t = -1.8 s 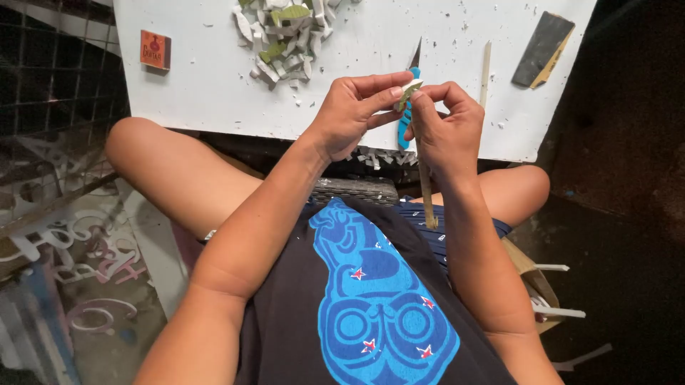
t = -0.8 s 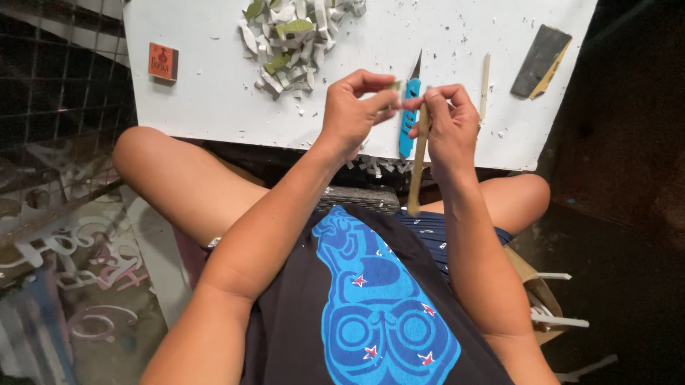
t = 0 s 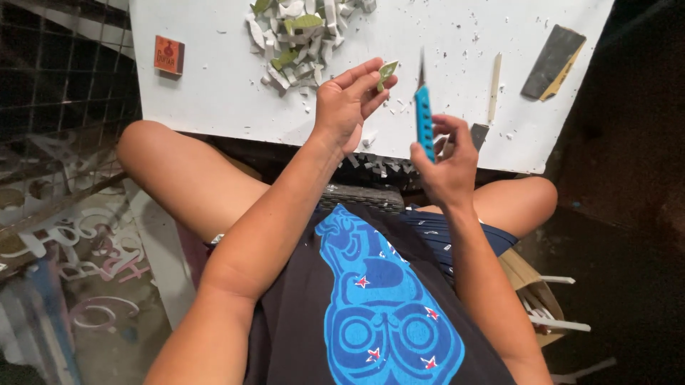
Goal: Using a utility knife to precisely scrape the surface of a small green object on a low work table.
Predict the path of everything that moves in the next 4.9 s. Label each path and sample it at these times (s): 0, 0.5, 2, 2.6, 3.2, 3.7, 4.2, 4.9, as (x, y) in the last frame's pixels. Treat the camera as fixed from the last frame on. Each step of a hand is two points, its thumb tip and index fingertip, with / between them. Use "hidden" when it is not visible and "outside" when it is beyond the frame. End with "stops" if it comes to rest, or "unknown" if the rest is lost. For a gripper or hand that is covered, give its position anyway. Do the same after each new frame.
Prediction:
blue utility knife: (424, 117) (402, 131) (399, 133) (432, 104) (452, 107) stops
yellow-handled craft knife: (440, 145) (429, 163) (429, 165) (430, 140) (430, 121) (447, 89) hidden hidden
small green-and-white foam cutout: (304, 21) (304, 21) (304, 21) (304, 21) (304, 21) (304, 21) (304, 21) (358, 90)
left hand: (376, 78)/(380, 63) (376, 69)/(377, 58) (371, 69)/(373, 57) (379, 75)/(375, 62) (352, 100)/(354, 99) unknown
right hand: (415, 148)/(434, 119) (400, 162)/(414, 130) (399, 166)/(410, 134) (422, 124)/(439, 104) (408, 68)/(407, 70) (465, 5)/outside (321, 39)/(318, 14) (354, 103)/(361, 88)

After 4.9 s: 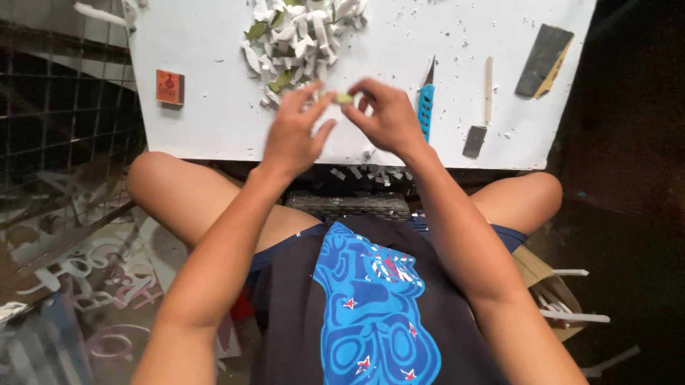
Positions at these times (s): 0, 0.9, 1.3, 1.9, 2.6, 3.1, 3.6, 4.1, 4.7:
blue utility knife: (425, 108) (425, 108) (425, 108) (425, 108) (444, 101) (424, 120) (421, 120) (419, 120) (423, 131)
yellow-handled craft knife: hidden (424, 167) (419, 159) (468, 75) (465, 95) stops
small green-and-white foam cutout: (342, 98) (365, 96) (368, 95) stops
left hand: (334, 122)/(335, 94) (365, 110)/(356, 92) (362, 106)/(356, 87) (368, 91)/(371, 86) (364, 91)/(371, 72) (365, 90)/(369, 73) stops
right hand: (344, 110)/(351, 95) (389, 108)/(390, 98) (407, 115)/(413, 93) (458, 91)/(466, 56) (419, 118)/(442, 83) (405, 138)/(403, 115) (401, 137)/(398, 115) (399, 139)/(396, 115) (399, 152)/(397, 131)

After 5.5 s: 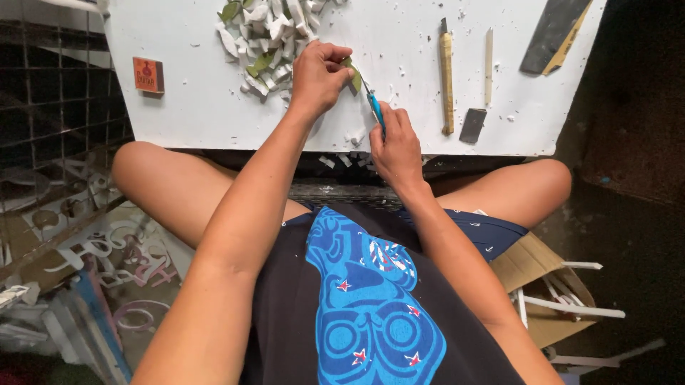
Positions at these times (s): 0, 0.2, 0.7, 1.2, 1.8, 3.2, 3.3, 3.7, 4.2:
blue utility knife: (375, 108) (375, 110) (379, 129) (377, 106) (374, 105) (376, 99) stops
right hand: (379, 129)/(377, 104) (379, 131)/(377, 106) (382, 149)/(382, 126) (380, 123)/(381, 99) (378, 123)/(376, 100) (380, 116)/(377, 93) (380, 116)/(377, 93) (382, 115)/(377, 91) (386, 117)/(379, 94)

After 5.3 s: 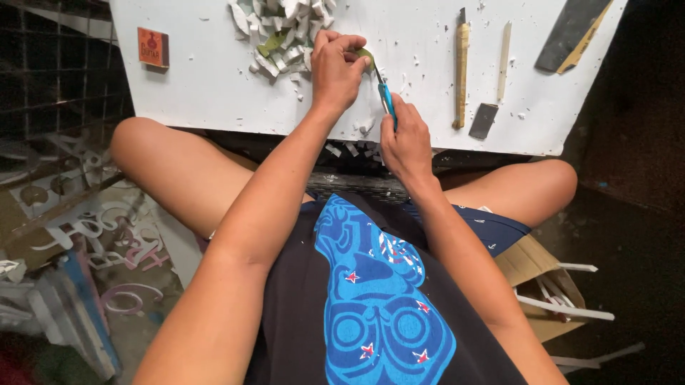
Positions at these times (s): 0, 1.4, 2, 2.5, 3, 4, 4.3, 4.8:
blue utility knife: (386, 101) (387, 100) (386, 99) (384, 103) (418, 127) (425, 95) (413, 94) (395, 101)
small green-and-white foam cutout: (365, 56) (365, 54) (365, 55) (365, 55) (369, 56) (365, 57) (367, 52) (376, 44)
left hand: (363, 61)/(365, 46) (366, 59)/(364, 42) (365, 60)/(364, 46) (365, 61)/(365, 46) (363, 58)/(369, 44) (348, 58)/(354, 36) (361, 60)/(360, 35) (371, 58)/(366, 38)
right hand: (390, 118)/(387, 94) (389, 117)/(390, 92) (389, 116)/(387, 92) (387, 121)/(387, 97) (416, 143)/(420, 123) (422, 104)/(427, 82) (418, 96)/(410, 83) (400, 96)/(389, 86)

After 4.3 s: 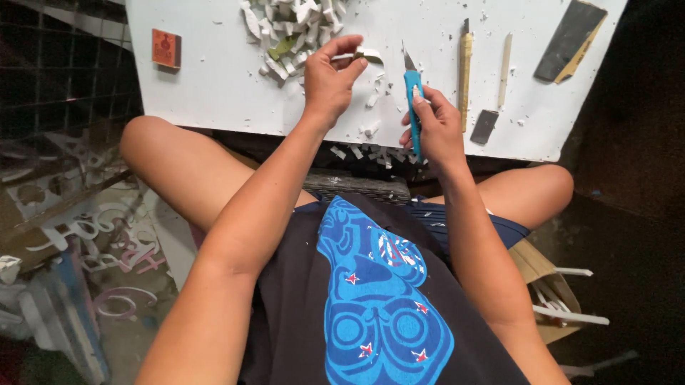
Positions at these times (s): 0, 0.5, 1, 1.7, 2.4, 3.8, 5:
blue utility knife: (414, 98) (396, 105) (397, 103) (397, 105) (396, 102) (435, 94) (419, 96)
yellow-handled craft knife: (464, 74) (464, 74) (464, 74) (464, 74) (464, 74) (464, 74) (436, 49)
small green-and-white foam cutout: (369, 57) (379, 49) (387, 51) (384, 48) (390, 53) (376, 55) (394, 46)
left hand: (363, 64)/(364, 40) (373, 62)/(369, 43) (381, 63)/(377, 46) (378, 61)/(375, 44) (382, 65)/(381, 46) (367, 64)/(361, 58) (383, 50)/(393, 18)
right hand: (419, 100)/(411, 88) (402, 99)/(391, 90) (402, 97)/(391, 85) (402, 99)/(392, 89) (401, 96)/(392, 84) (429, 101)/(426, 109) (435, 58)/(437, 36)

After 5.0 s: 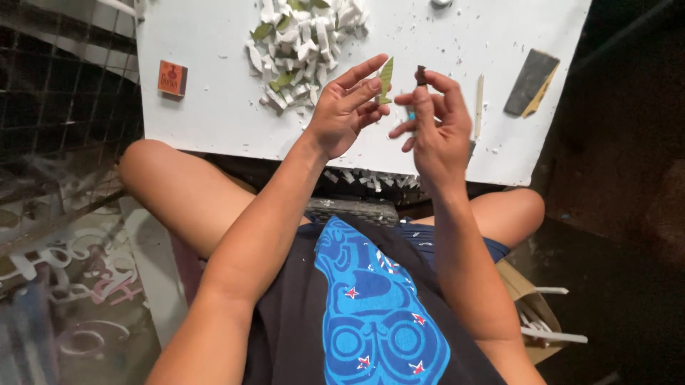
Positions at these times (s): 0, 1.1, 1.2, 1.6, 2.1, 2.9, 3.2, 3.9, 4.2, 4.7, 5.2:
yellow-handled craft knife: (422, 86) (410, 82) (410, 81) hidden hidden hidden hidden hidden hidden (434, 196) (437, 200)
small green-and-white foam cutout: (385, 81) (395, 91) (396, 91) (396, 93) (397, 95) (398, 98) (398, 99) (398, 97) (399, 97) (400, 102) (400, 104)
left hand: (376, 85)/(384, 59) (382, 100)/(390, 68) (382, 100)/(391, 70) (383, 101)/(392, 73) (385, 101)/(393, 78) (387, 107)/(395, 81) (387, 106)/(395, 80) (387, 105)/(394, 80) (387, 105)/(394, 81) (387, 110)/(397, 85) (390, 111)/(398, 89)
right hand: (421, 92)/(422, 75) (412, 83)/(411, 92) (411, 84)/(408, 91) (408, 84)/(408, 92) (406, 85)/(408, 96) (405, 91)/(409, 104) (403, 96)/(407, 108) (399, 105)/(403, 116) (401, 109)/(402, 118) (413, 94)/(415, 106) (410, 94)/(414, 108)

